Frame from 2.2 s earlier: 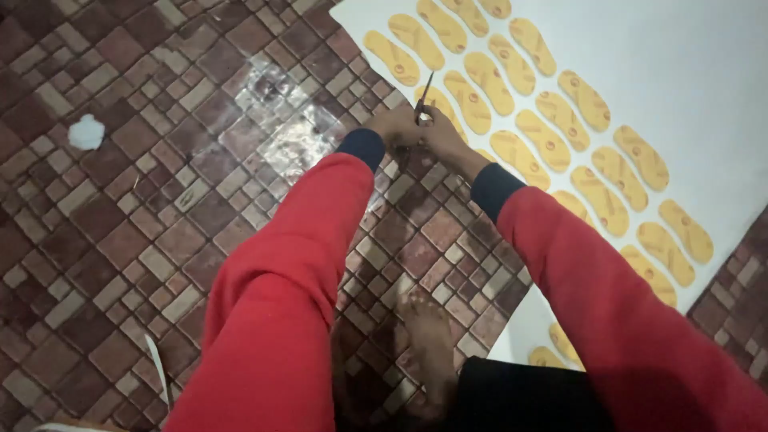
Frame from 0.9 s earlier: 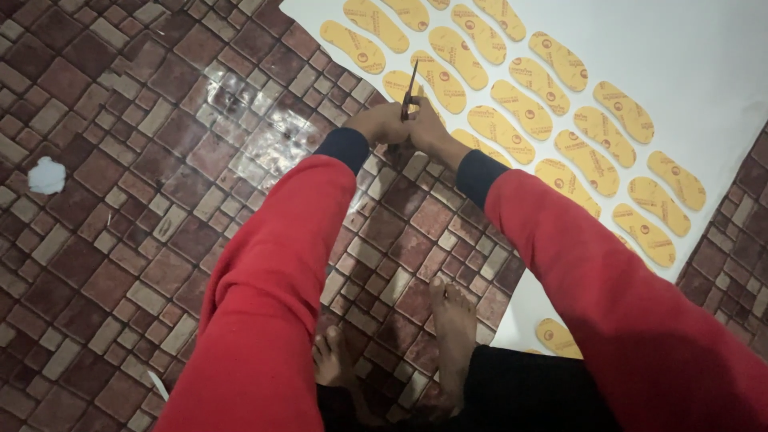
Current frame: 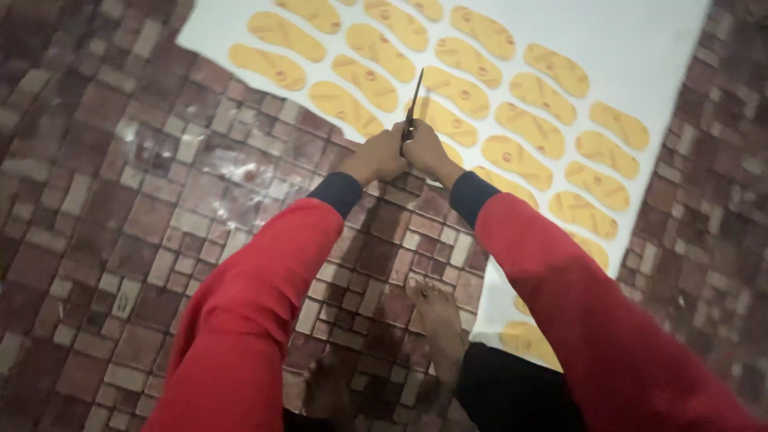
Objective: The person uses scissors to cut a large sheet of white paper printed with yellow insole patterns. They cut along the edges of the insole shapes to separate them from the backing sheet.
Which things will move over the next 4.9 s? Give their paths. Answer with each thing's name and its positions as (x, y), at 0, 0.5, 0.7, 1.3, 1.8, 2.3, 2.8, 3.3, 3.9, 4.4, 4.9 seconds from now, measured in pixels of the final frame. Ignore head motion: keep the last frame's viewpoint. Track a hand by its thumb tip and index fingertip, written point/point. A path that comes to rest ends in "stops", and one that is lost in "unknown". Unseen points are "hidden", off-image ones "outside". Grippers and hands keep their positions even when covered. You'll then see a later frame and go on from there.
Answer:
large metal scissors: (410, 116) (535, 208) (555, 253) (544, 319) (525, 373) (499, 414) (489, 384) (499, 380) (504, 375) (506, 354) (508, 334)
left hand: (407, 161)/(407, 130) (534, 251)/(532, 230) (534, 264)/(537, 261) (510, 272)/(507, 266) (476, 365)/(491, 336) (471, 330)/(475, 322) (482, 351)/(480, 343) (481, 352)/(478, 344) (469, 330)/(473, 320) (481, 331)/(479, 324) (480, 328)/(479, 322)
right hand: (403, 149)/(402, 128) (505, 214)/(513, 208) (534, 259)/(538, 257) (528, 315)/(528, 323) (510, 371)/(503, 389) (493, 421)/(476, 420) (484, 392)/(469, 395) (489, 382)/(473, 387) (497, 371)/(474, 385) (503, 343)/(485, 360) (512, 332)/(489, 339)

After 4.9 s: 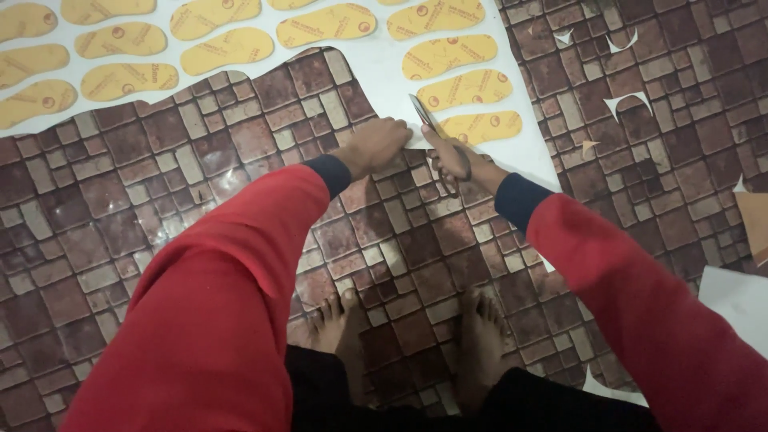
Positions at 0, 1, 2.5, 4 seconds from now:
large metal scissors: (437, 134) (419, 98) (407, 52) outside
left hand: (400, 149)/(398, 146) (405, 146)/(399, 144) (354, 62)/(342, 53) (357, 42)/(347, 25)
right hand: (433, 128)/(430, 156) (397, 97)/(415, 118) (382, 38)/(398, 56) outside/(373, 6)

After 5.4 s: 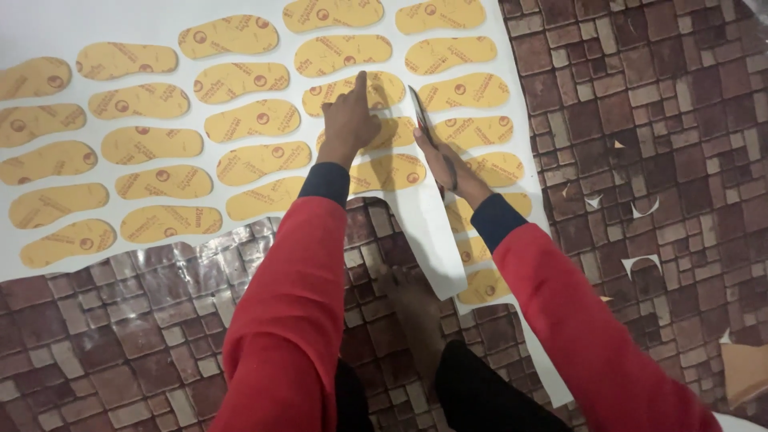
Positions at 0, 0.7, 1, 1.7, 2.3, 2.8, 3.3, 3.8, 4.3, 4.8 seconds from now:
large metal scissors: (428, 132) (426, 122) (423, 108) (417, 89) (407, 72) (418, 65) (413, 48) (413, 35) (414, 8) outside
left hand: (373, 118)/(362, 75) (379, 125)/(373, 89) (379, 125)/(374, 88) (377, 116)/(362, 69) (374, 126)/(354, 81) (366, 64)/(362, 53) (367, 56)/(362, 32) (364, 57)/(364, 40) stops
right hand: (406, 122)/(414, 143) (421, 118)/(420, 140) (420, 107)/(420, 133) (400, 81)/(407, 122) (391, 63)/(398, 91) (416, 58)/(421, 90) (403, 34)/(408, 78) (410, 16)/(413, 61) outside/(423, 37) outside/(428, 6)

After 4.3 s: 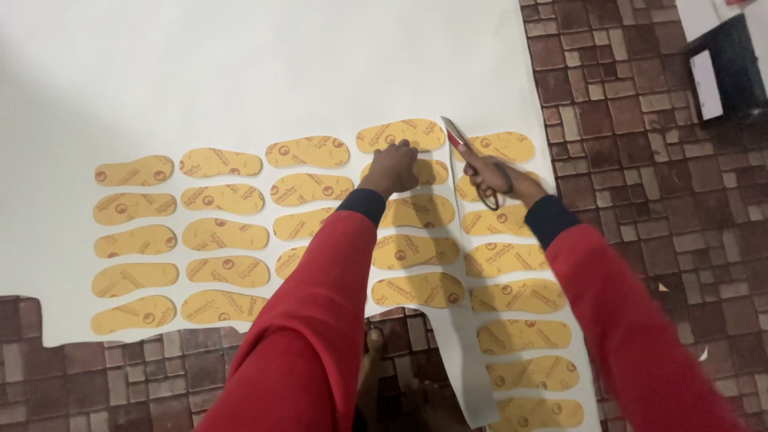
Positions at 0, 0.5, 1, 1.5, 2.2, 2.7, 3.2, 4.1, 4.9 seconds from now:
large metal scissors: (466, 152) (461, 125) (450, 111) (432, 100) (414, 99) (404, 99) (390, 100) (367, 109) (337, 114)
left hand: (413, 178)/(416, 160) (410, 182)/(418, 164) (357, 168)/(361, 144) (344, 166)/(362, 147) (313, 164)/(302, 142) (306, 161)/(298, 137) (300, 160)/(297, 139) (285, 150)/(285, 144) (272, 147)/(271, 134)
right hand: (458, 145)/(470, 174) (458, 137)/(478, 150) (448, 133)/(476, 128) (431, 126)/(457, 111) (414, 124)/(445, 108) (403, 123)/(433, 107) (395, 125)/(420, 106) (363, 134)/(398, 120) (333, 132)/(367, 128)

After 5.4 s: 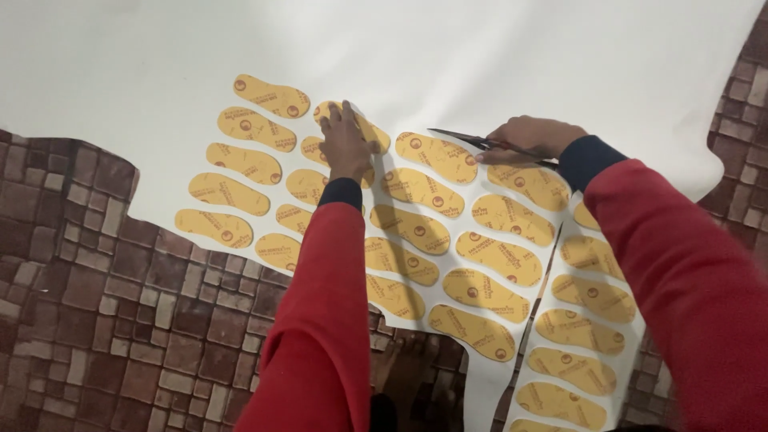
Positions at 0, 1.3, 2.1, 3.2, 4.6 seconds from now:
large metal scissors: (485, 143) (432, 128) (405, 128) (364, 108) (323, 89)
left hand: (374, 146)/(345, 104) (359, 150)/(317, 110) (353, 154)/(328, 122) (305, 135)/(258, 117) (301, 160)/(265, 118)
right hand: (473, 162)/(503, 165) (417, 147)/(454, 147) (383, 150)/(417, 155) (336, 129)/(381, 150) (314, 108)/(354, 114)

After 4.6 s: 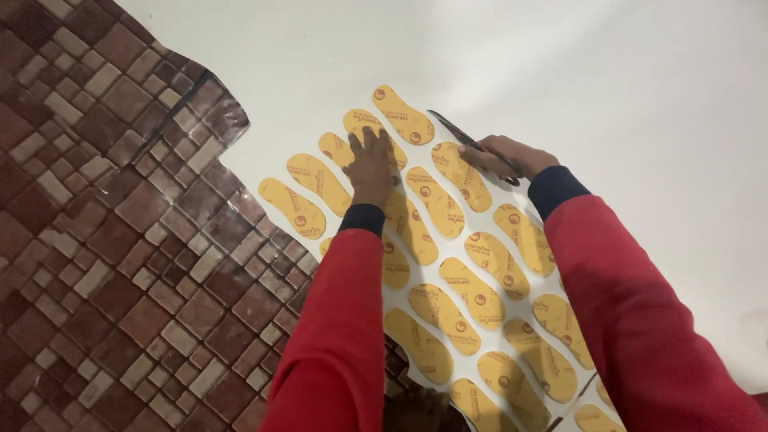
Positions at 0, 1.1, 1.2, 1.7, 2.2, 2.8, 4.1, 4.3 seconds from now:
large metal scissors: (469, 142) (434, 112) (435, 113) (429, 107) (420, 105) (420, 151) (241, 225) (224, 230)
left hand: (394, 182)/(382, 133) (395, 186)/(381, 128) (394, 186)/(381, 128) (395, 170)/(383, 128) (395, 166)/(382, 130) (398, 174)/(393, 143) (224, 160)/(226, 135) (257, 161)/(253, 134)
right hand: (455, 155)/(481, 174) (416, 123)/(442, 146) (418, 123)/(445, 148) (420, 122)/(437, 141) (416, 120)/(432, 134) (402, 169)/(417, 170) (228, 221)/(232, 231) (199, 219)/(188, 243)

